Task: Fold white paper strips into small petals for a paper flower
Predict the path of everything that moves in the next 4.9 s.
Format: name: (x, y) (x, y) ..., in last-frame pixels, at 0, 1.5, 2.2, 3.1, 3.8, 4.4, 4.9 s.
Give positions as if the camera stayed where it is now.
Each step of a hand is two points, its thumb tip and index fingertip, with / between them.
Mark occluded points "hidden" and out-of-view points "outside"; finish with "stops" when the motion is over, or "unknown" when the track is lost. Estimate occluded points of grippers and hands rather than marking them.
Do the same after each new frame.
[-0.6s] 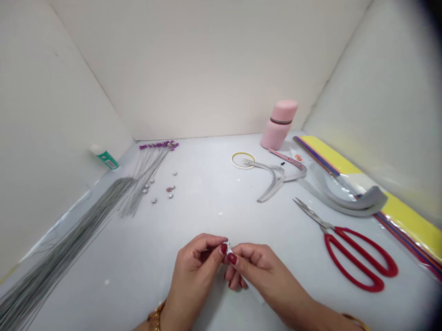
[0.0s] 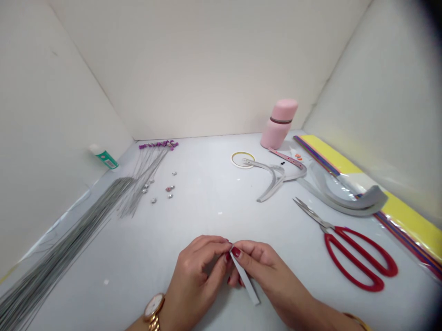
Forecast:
white paper strip: (238, 266) (233, 265) (233, 263) (234, 262) (230, 263) (227, 262) (229, 255)
left hand: (224, 256)/(236, 250) (225, 251)/(236, 249) (228, 245)/(229, 248) (227, 249)/(231, 245) (223, 250)/(229, 252) (223, 257)/(234, 251) (223, 247)/(234, 244)
right hand: (233, 245)/(224, 264) (232, 243)/(226, 264) (228, 252)/(230, 269) (230, 248)/(225, 257) (227, 251)/(227, 263) (233, 245)/(225, 255) (232, 245)/(225, 250)

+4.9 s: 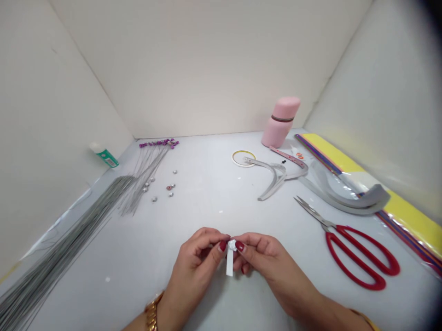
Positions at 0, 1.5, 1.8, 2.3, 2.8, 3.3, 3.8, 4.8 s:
white paper strip: (231, 253) (227, 251) (227, 251) (229, 250) (232, 243) (229, 247) (229, 247) (228, 251)
left hand: (225, 245)/(236, 242) (223, 239)/(223, 244) (224, 239)/(222, 243) (222, 245)/(223, 247) (223, 254)/(237, 251) (228, 244)/(232, 250) (228, 246)/(229, 241) (225, 244)/(228, 245)
right hand: (234, 242)/(226, 248) (226, 253)/(226, 274) (228, 254)/(227, 259) (230, 251)/(226, 262) (235, 245)/(230, 254) (230, 249)/(230, 261) (229, 250)/(229, 260) (230, 255)/(229, 258)

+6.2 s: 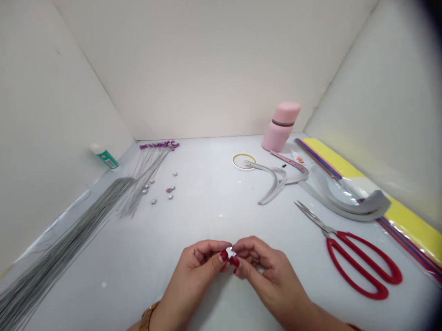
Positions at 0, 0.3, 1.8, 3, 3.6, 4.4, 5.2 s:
left hand: (231, 252)/(234, 249) (234, 256)/(237, 250) (233, 255)/(236, 251) (232, 254)/(233, 247) (234, 256)/(233, 256) (234, 263)/(243, 265) (233, 254)/(236, 255)
right hand: (233, 259)/(232, 255) (235, 259)/(233, 251) (234, 255)/(238, 258) (233, 256)/(237, 266) (234, 249)/(233, 270) (235, 252)/(236, 272) (238, 248)/(234, 272)

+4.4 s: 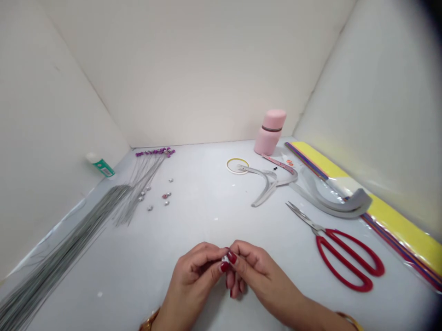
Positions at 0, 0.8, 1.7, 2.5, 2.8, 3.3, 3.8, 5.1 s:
left hand: (227, 262)/(235, 264) (226, 255)/(229, 255) (225, 253)/(226, 267) (228, 260)/(230, 262) (224, 256)/(227, 270) (228, 258)/(231, 261) (221, 262)/(229, 258) (224, 264)/(228, 257)
right hand: (228, 252)/(229, 272) (230, 248)/(227, 272) (225, 263)/(229, 283) (228, 254)/(225, 278) (228, 251)/(229, 281) (227, 257)/(228, 277) (231, 259)/(224, 256) (231, 263)/(220, 261)

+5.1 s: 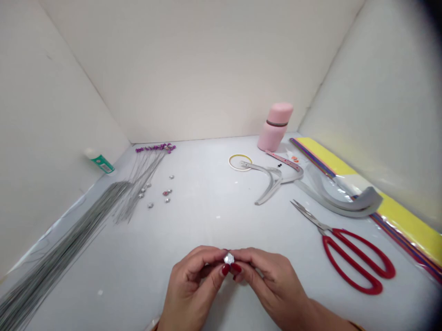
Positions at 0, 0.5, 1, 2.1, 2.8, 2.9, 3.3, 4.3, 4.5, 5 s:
left hand: (227, 265)/(232, 258) (219, 275)/(232, 263) (220, 277)/(233, 263) (221, 269)/(229, 270) (221, 265)/(233, 260) (221, 267)/(232, 259) (222, 270)/(228, 271) (225, 259)/(228, 256) (227, 263)/(234, 254) (225, 265)/(233, 258)

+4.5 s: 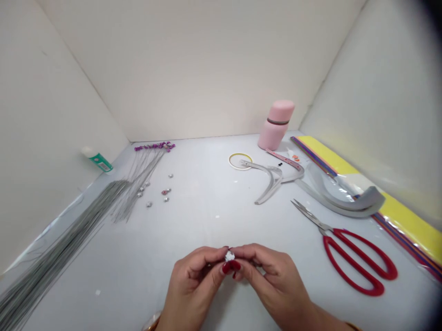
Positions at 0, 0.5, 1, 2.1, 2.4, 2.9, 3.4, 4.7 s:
left hand: (226, 264)/(234, 255) (224, 267)/(233, 260) (224, 264)/(230, 257) (223, 260)/(229, 253) (222, 261)/(229, 253) (224, 266)/(228, 271) (222, 260)/(228, 261) (222, 262)/(233, 252)
right hand: (234, 260)/(227, 258) (235, 262)/(224, 257) (234, 261)/(222, 257) (232, 251)/(228, 255) (232, 257)/(226, 252) (233, 265)/(227, 269) (233, 249)/(225, 257) (235, 258)/(222, 255)

